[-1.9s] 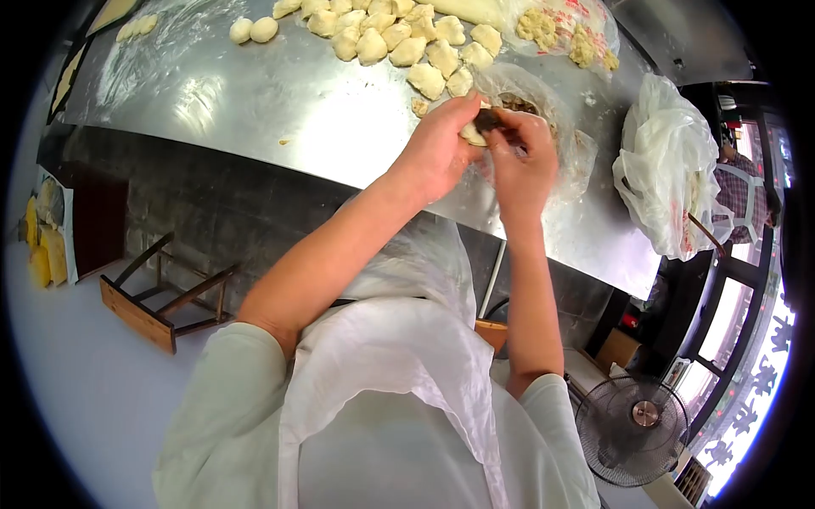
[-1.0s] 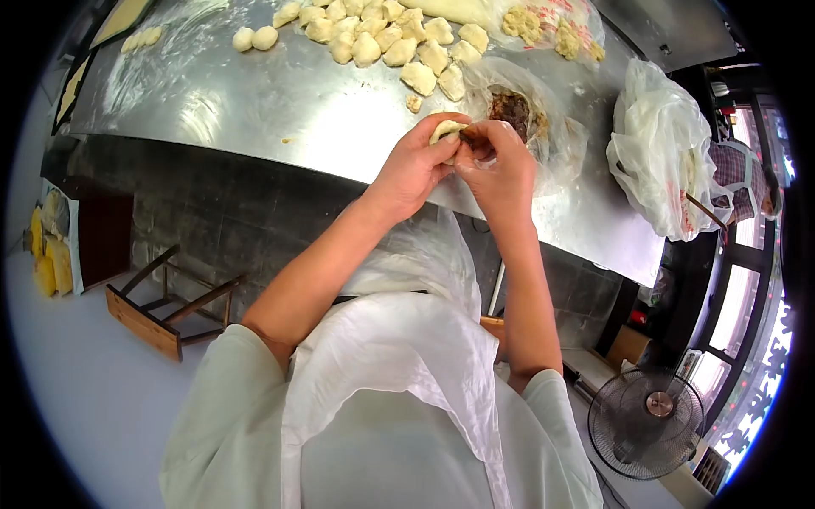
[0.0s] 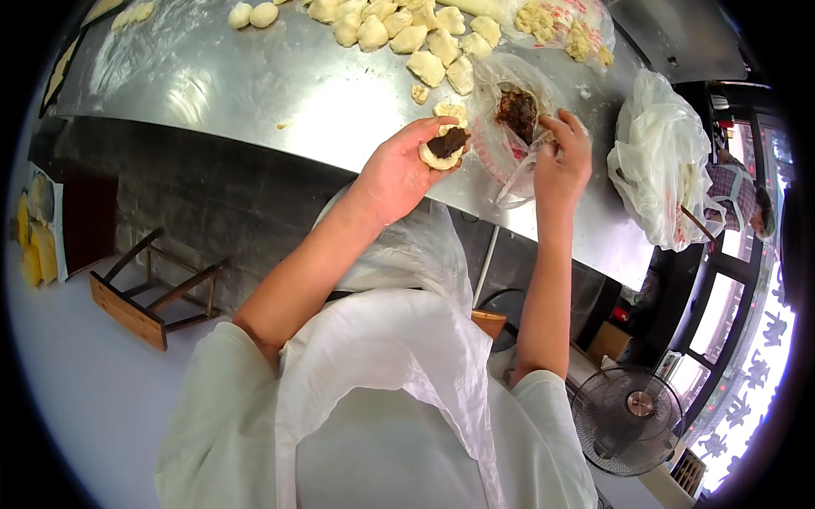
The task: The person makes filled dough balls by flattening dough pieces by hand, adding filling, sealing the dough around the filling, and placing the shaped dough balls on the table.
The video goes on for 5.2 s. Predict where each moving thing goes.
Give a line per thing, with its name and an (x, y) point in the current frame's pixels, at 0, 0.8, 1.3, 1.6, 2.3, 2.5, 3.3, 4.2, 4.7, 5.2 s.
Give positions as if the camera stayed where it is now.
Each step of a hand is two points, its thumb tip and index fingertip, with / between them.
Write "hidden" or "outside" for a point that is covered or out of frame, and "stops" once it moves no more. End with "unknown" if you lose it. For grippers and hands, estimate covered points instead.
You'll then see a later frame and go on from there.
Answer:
filled dough ball: (442, 146) (431, 142) (448, 146) (451, 150) (448, 157) (439, 153) (403, 127) (427, 136) (381, 134) (344, 119)
left hand: (428, 125)/(454, 123) (428, 119)/(452, 113) (450, 138)/(464, 133) (460, 145)/(463, 153) (441, 145)/(453, 144) (442, 146)/(453, 151) (375, 110)/(411, 117) (389, 104)/(432, 126) (353, 110)/(393, 104) (346, 113)/(349, 94)
right hand: (553, 139)/(551, 117) (418, 161)/(448, 106) (435, 183)/(476, 114) (428, 175)/(453, 119) (420, 179)/(448, 126) (421, 167)/(432, 120) (396, 127)/(408, 72) (416, 114)/(413, 90) (371, 105)/(368, 95) (359, 120)/(380, 63)

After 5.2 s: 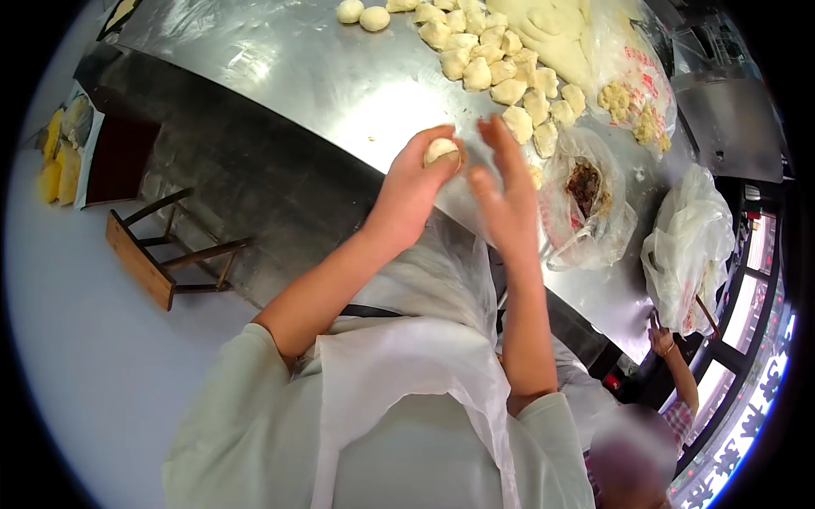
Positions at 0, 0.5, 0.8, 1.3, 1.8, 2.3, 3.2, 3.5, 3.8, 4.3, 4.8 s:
filled dough ball: (442, 155) (434, 139) (431, 102) (362, 4) (375, 18) stops
filled dough ball: (401, 4) (401, 4) (401, 4) (416, 5) (434, 7) (479, 153) (457, 175) (467, 176) (465, 205) (553, 181) (560, 175)
left hand: (453, 154)/(455, 134) (375, 125)/(386, 109) (382, 133)/(397, 126) (393, 140)/(408, 135) (397, 69)/(413, 66) (485, 160)/(483, 126) (420, 151)/(430, 136) (417, 157)/(424, 143) (467, 174)/(485, 177) (567, 171)/(571, 166) (572, 181)/(572, 168)
right hand: (468, 167)/(497, 118) (430, 171)/(457, 117) (416, 117)/(433, 82) (358, 9)/outside (429, 11)/outside (485, 172)/(497, 133) (453, 129)/(467, 121) (473, 173)/(484, 159) (468, 202)/(478, 183) (585, 204)/(597, 186) (580, 202)/(588, 182)

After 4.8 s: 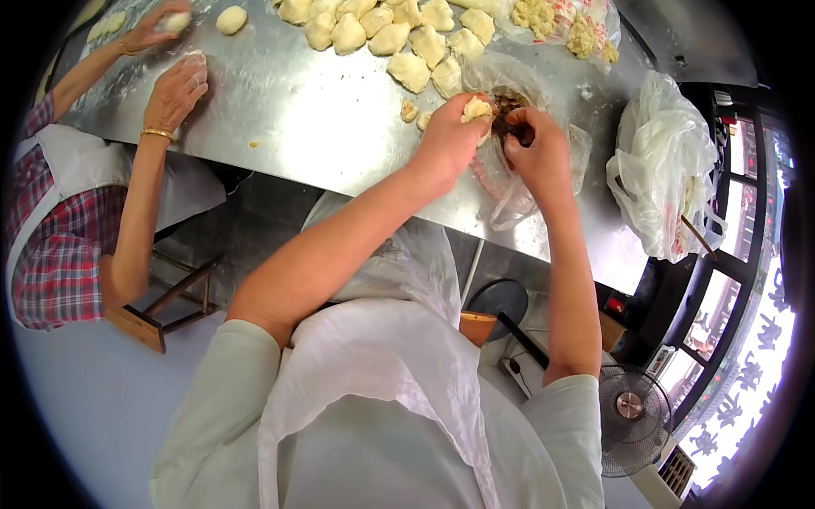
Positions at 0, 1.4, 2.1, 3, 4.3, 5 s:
filled dough ball: (476, 115) (470, 117) (416, 144) (422, 161) (421, 175) (419, 164)
lump of dark filling: (516, 130) (508, 126) (431, 140) (424, 159) (422, 172) (419, 161)
left hand: (490, 119)/(489, 103) (476, 123)/(478, 106) (413, 126)/(430, 112) (398, 128)/(439, 127) (409, 148)/(439, 144) (397, 137)/(432, 133)
right hand: (510, 140)/(515, 114) (514, 146)/(513, 115) (448, 169)/(444, 151) (523, 140)/(530, 153) (530, 137)/(538, 134) (544, 142)/(544, 122)

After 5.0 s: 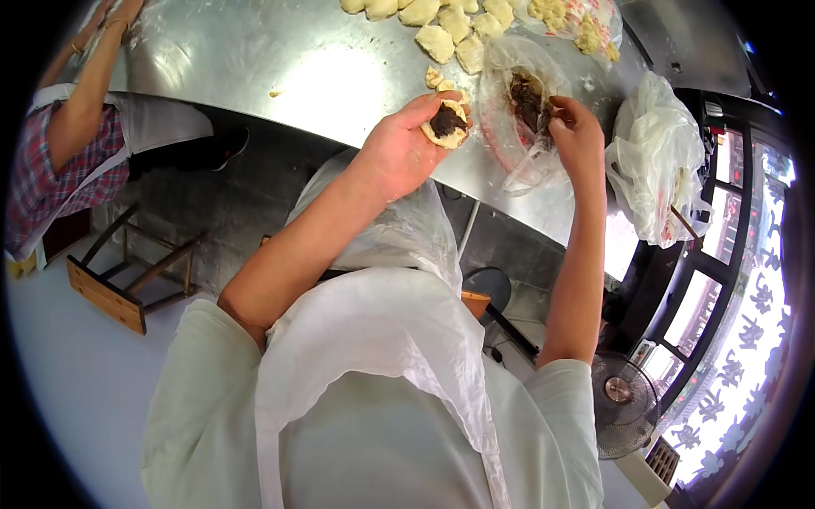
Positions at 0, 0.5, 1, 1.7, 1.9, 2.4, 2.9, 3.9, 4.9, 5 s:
filled dough ball: (446, 123) (458, 119) (468, 138) (462, 133) (466, 139) (480, 156) (448, 139) (400, 118) (437, 146) (438, 146)
lump of dark filling: (446, 121) (459, 118) (473, 132) (464, 129) (472, 138) (483, 154) hidden hidden hidden hidden
left hand: (427, 96)/(458, 97) (446, 98)/(470, 97) (479, 131)/(482, 125) (447, 109)/(467, 116) (471, 124)/(479, 135) (469, 132)/(485, 139) (453, 128)/(462, 129) (413, 111)/(421, 115) (428, 127)/(444, 130) (438, 131)/(452, 132)
right hand: (555, 119)/(555, 102) (443, 149)/(490, 87) (448, 155)/(470, 108) (449, 146)/(482, 88) (440, 151)/(465, 112) (466, 152)/(475, 91) (424, 151)/(444, 107) (376, 147)/(401, 75) (411, 162)/(433, 106) (419, 152)/(435, 109)

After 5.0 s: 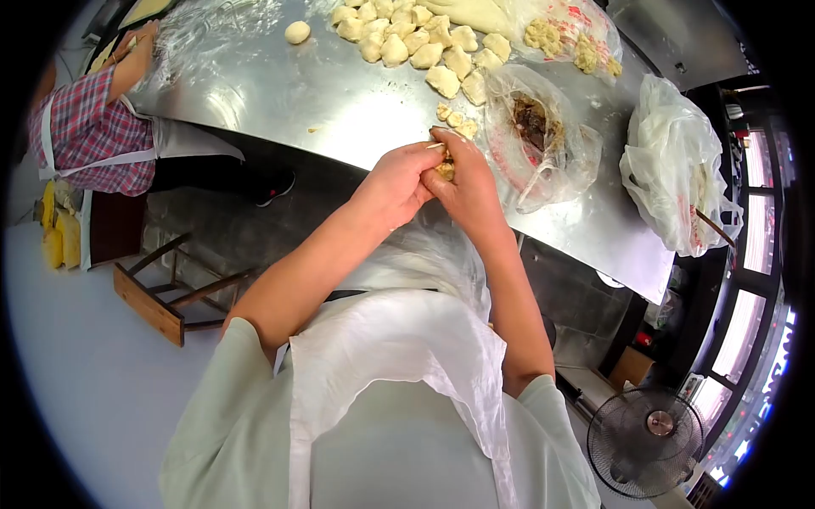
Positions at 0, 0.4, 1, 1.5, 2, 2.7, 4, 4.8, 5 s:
filled dough ball: (443, 164) (439, 149) (412, 125) (430, 132) (434, 147) (419, 145) (363, 108) (272, 24) (281, 23)
left hand: (440, 150)/(455, 151) (426, 123)/(446, 152) (385, 117)/(416, 124) (398, 123)/(431, 129) (403, 127)/(441, 144) (393, 124)/(430, 131) (288, 102)/(293, 89) stops
right hand: (427, 170)/(439, 133) (419, 143)/(419, 117) (385, 122)/(396, 92) (407, 132)/(422, 80) (431, 132)/(441, 91) (405, 125)/(397, 120) (369, 133)/(381, 80) (263, 28)/(261, 4) (292, 12)/outside

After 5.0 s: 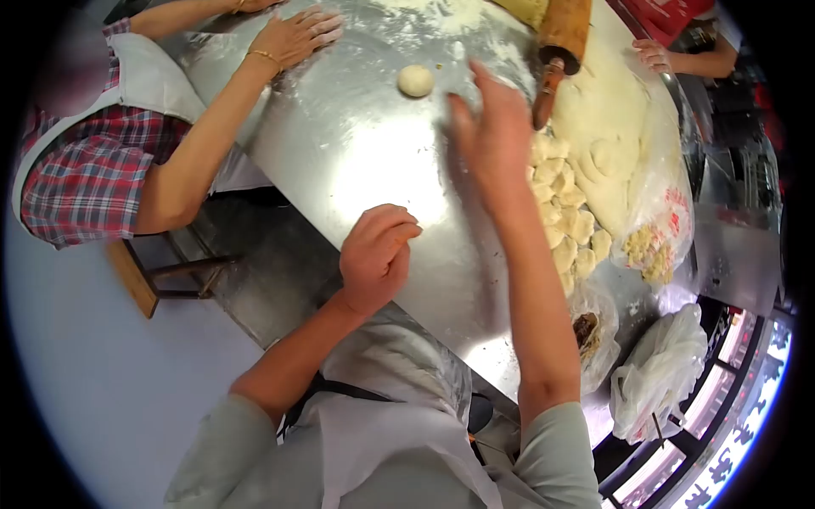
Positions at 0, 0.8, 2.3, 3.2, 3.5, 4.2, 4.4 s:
pale dough piece: (487, 146) (451, 228) (414, 216) (463, 276) (469, 321) (478, 308) hidden
left hand: (400, 234)/(415, 231) (454, 238)/(471, 219) (420, 212)/(421, 191) (471, 273)/(485, 244) (473, 319)/(501, 301) (404, 287)/(418, 266) (401, 278)/(413, 257)
right hand: (451, 104)/(467, 71) (448, 258)/(461, 231) outside (467, 300)/(492, 260) (471, 343)/(490, 314) (510, 290)/(527, 260) (469, 251)/(487, 224)

